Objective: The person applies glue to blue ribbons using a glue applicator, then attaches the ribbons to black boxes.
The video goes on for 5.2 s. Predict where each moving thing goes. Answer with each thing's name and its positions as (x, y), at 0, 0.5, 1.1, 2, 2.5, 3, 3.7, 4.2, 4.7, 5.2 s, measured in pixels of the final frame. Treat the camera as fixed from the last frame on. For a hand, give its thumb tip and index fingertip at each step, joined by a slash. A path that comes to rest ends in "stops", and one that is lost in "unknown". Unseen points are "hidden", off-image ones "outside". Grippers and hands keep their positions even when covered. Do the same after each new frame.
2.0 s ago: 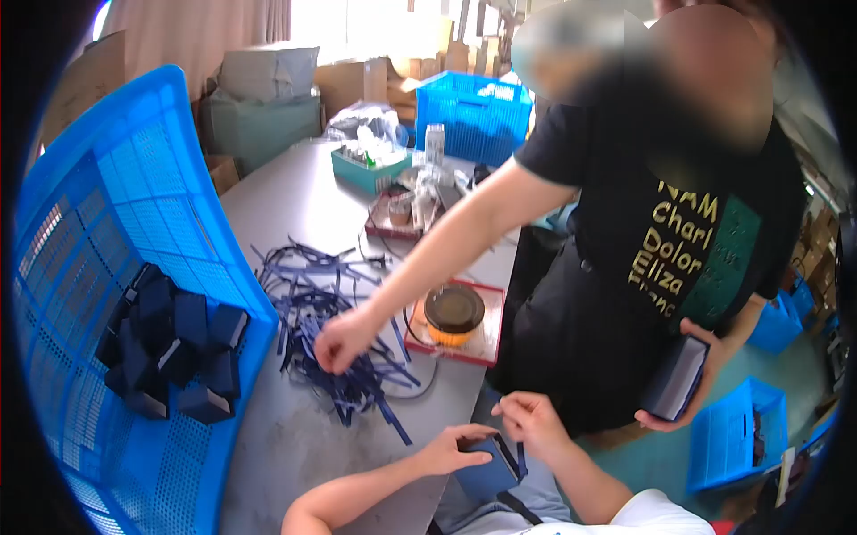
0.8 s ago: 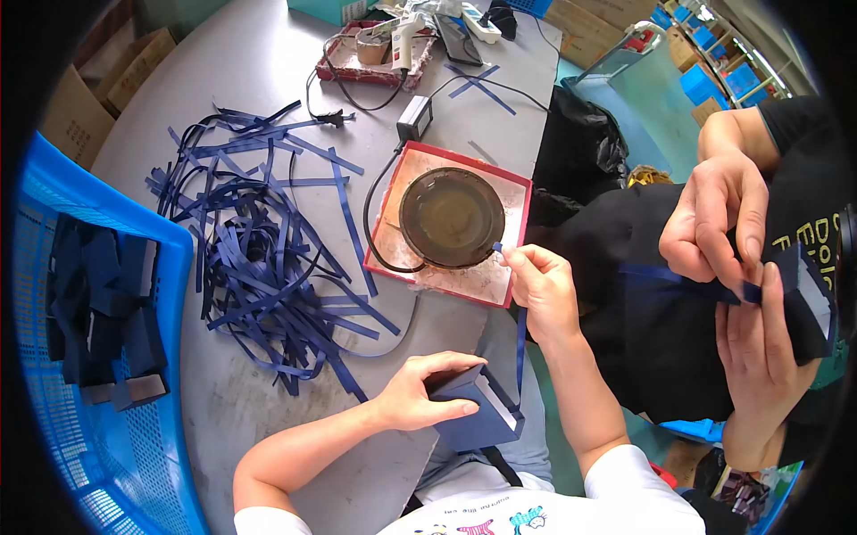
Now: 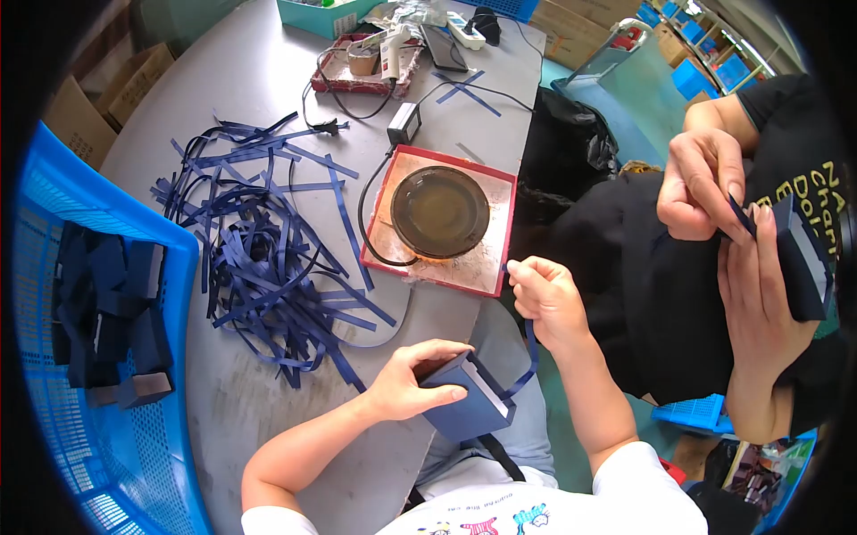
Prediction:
dark navy box sleeve: (466, 397) (458, 465) (466, 476) (469, 456) (487, 502) (504, 455) (506, 450) (506, 449) (512, 458) (507, 450)
blue ribbon strip: (532, 348) (530, 428) (526, 434) (463, 403) hidden hidden hidden hidden hidden hidden
left hand: (467, 395)/(473, 350) (461, 469)/(462, 411) (474, 482)/(473, 426) (462, 468)/(451, 422) (505, 462)/(536, 475) (517, 441)/(525, 435) (512, 436)/(519, 429) (511, 436)/(520, 428) (521, 447)/(529, 432) (515, 440)/(521, 421)
right hand: (517, 267)/(519, 282) (501, 442)/(508, 441) (510, 450)/(515, 436) (497, 461)/(507, 445) (525, 514)/(517, 505) (516, 394)/(508, 396) (522, 371)/(528, 392) (518, 375)/(511, 392) (508, 390)/(499, 396) (509, 381)/(510, 399)

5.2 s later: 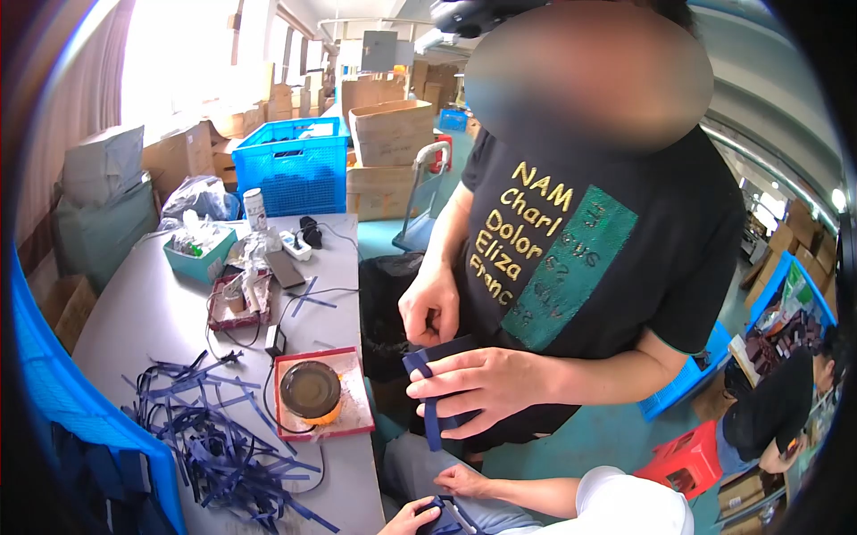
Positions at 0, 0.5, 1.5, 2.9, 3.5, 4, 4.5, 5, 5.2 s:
dark navy box sleeve: (447, 519) outside outside (373, 510) (364, 507) (364, 508) (339, 499) (333, 502) (333, 502)
blue ribbon strip: hidden outside outside (368, 523) (361, 521) (361, 523) (333, 514) (327, 520) (327, 520)
blue ribbon strip: hidden hidden (353, 482) (356, 422) (355, 423) (362, 428) (375, 458) (382, 486) (383, 486)
left hand: (442, 507)/(447, 496) (448, 521)/(455, 515) outside/(421, 522) (372, 506)/(373, 477) (364, 506)/(367, 477) (363, 506)/(366, 478) (334, 497)/(328, 468) (333, 505)/(320, 470) (334, 505)/(320, 470)
right hand: (436, 479)/(446, 492) (381, 477)/(376, 478) (374, 476)/(360, 472) (347, 402)/(351, 416) (341, 388)/(349, 399) (351, 396)/(360, 406) (361, 468)/(378, 472) (371, 497)/(385, 494) (373, 496)/(385, 493)

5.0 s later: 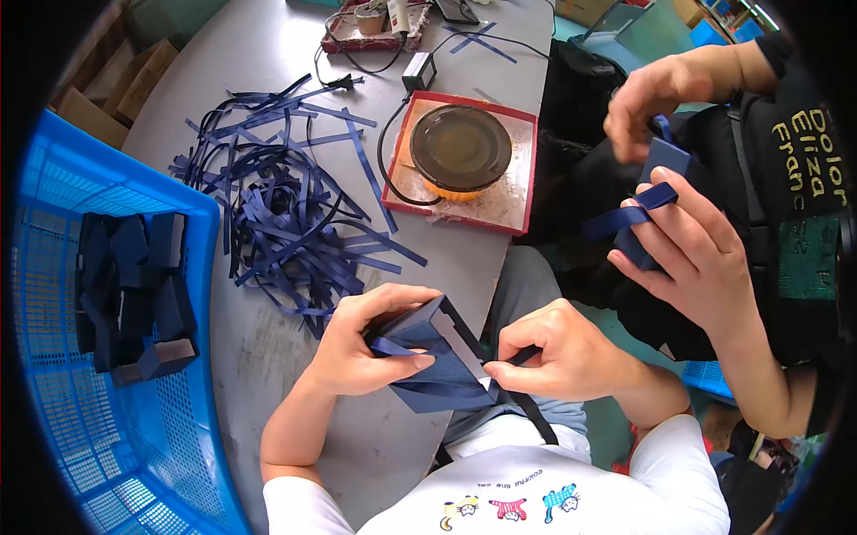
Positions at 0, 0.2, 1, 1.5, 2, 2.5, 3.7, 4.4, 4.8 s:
dark navy box sleeve: (435, 356) (436, 356) (440, 328) (416, 320) (449, 329) (450, 325) (450, 367) (451, 359) (373, 510)
blue ribbon strip: (412, 384) (413, 384) (422, 349) (407, 334) (440, 343) (441, 341) (440, 396) (431, 378) hidden
blue ribbon strip: (522, 356) (520, 352) (503, 306) (515, 287) (519, 263) (513, 263) (504, 368) (537, 299) (411, 455)
left hand: (432, 359)/(437, 293) (434, 359)/(438, 294) (430, 322)/(429, 272) (420, 311)/(419, 271) (451, 323)/(451, 283) (451, 319)/(450, 279) (455, 375)/(455, 320) (443, 359)/(446, 306) (378, 500)/(370, 473)
right hand: (499, 368)/(517, 368) (499, 364)/(515, 362) (534, 274)/(517, 286) (581, 198)/(559, 200) (523, 167)/(523, 193) (506, 167)/(514, 189) (487, 341)/(505, 346) (562, 238)/(529, 253) (407, 344)/(411, 335)

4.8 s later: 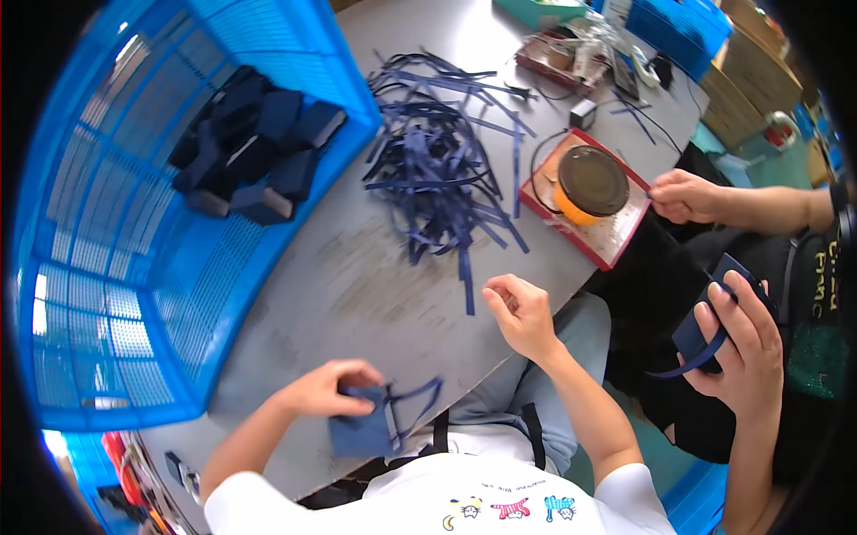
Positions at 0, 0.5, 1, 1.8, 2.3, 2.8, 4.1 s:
dark navy box sleeve: hidden hidden hidden hidden hidden (214, 187) (450, 390)
dark navy box sleeve: (206, 202) (206, 202) (206, 202) (206, 202) (248, 260) stops
dark navy box sleeve: (261, 203) (261, 203) (261, 203) (261, 203) (313, 256) (317, 265) (317, 265)
dark navy box sleeve: hidden hidden (290, 176) (290, 176) (359, 164) (366, 164) (366, 164)
dark navy box sleeve: hidden hidden hidden (235, 169) (295, 174) (315, 204) (315, 204)
left hand: (376, 413)/(384, 388) outside/(358, 524) (211, 188)/(198, 185) (224, 159)/(230, 161) (267, 175)/(262, 177) (198, 195)/(188, 175) (453, 380)/(487, 344)
right hand: (493, 291)/(498, 288) (479, 296)/(490, 303) (488, 304)/(494, 314) (469, 325)/(472, 313) (469, 324)/(477, 320) (480, 312)/(483, 317) (476, 223)/(481, 227)

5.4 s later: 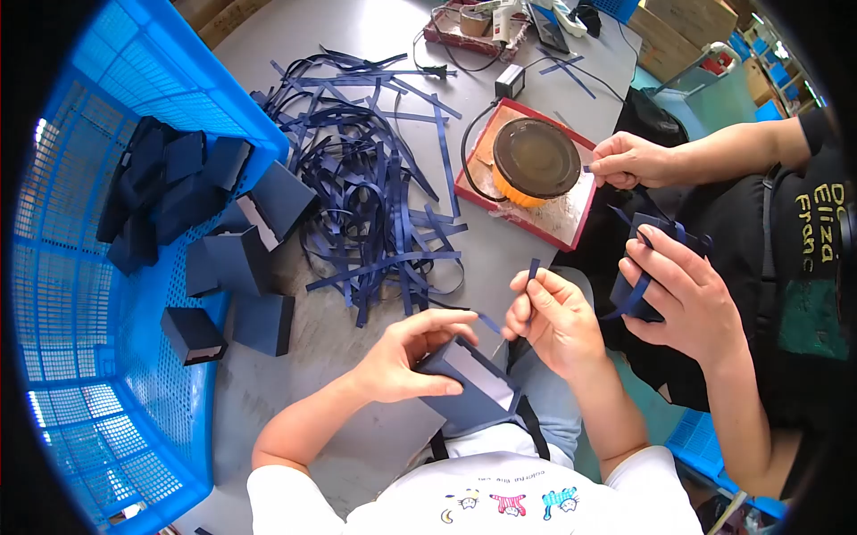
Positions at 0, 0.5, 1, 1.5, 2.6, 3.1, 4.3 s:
dark navy box sleeve: (467, 387) (500, 348) (496, 349) (496, 348) (455, 361) (451, 368) (464, 340)
blue ribbon strip: (517, 310) (551, 268) (567, 240) (564, 246) (533, 366) (545, 364) (516, 320)
left hand: (464, 393)/(480, 319) (479, 360)/(496, 322) (473, 361)/(493, 324) (474, 360)/(494, 325) (456, 348)/(471, 293) (453, 369)/(470, 307) (460, 328)/(465, 277)
right hand: (541, 280)/(518, 281) (585, 212)/(579, 223) (583, 184)/(583, 192) (578, 192)/(580, 201) (593, 296)/(584, 313) (519, 381)/(528, 374) (538, 320)/(522, 327)

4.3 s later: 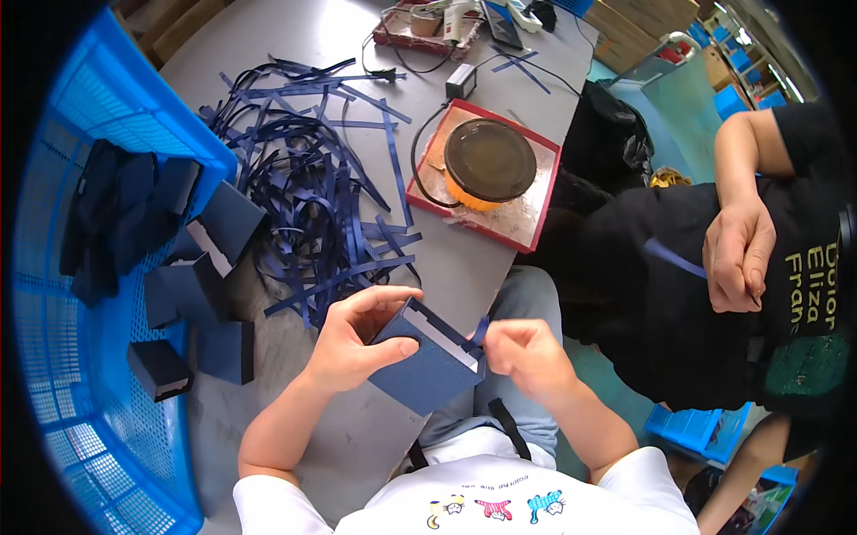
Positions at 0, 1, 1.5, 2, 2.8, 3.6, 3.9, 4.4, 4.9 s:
dark navy box sleeve: (426, 358) (457, 343) (466, 339) (456, 354) (469, 404) (453, 358) (465, 389) (452, 349) (415, 453)
blue ribbon strip: (479, 332) (534, 271) (520, 299) (504, 330) (524, 355) (514, 312) (486, 337) (459, 254) (422, 405)
left hand: (420, 347)/(421, 292) (467, 336)/(468, 295) (479, 334)/(480, 294) (466, 345)/(470, 299) (471, 410)/(480, 346) (444, 361)/(434, 305) (456, 379)/(455, 324) (434, 362)/(417, 316) (437, 435)/(463, 418)
right hand: (502, 330)/(486, 338) (546, 194)/(541, 209) (527, 188)/(529, 201) (551, 234)/(561, 252) (503, 368)/(510, 364) (568, 296)/(561, 293) (517, 396)/(481, 355) (501, 371)/(498, 349) (462, 447)/(466, 433)

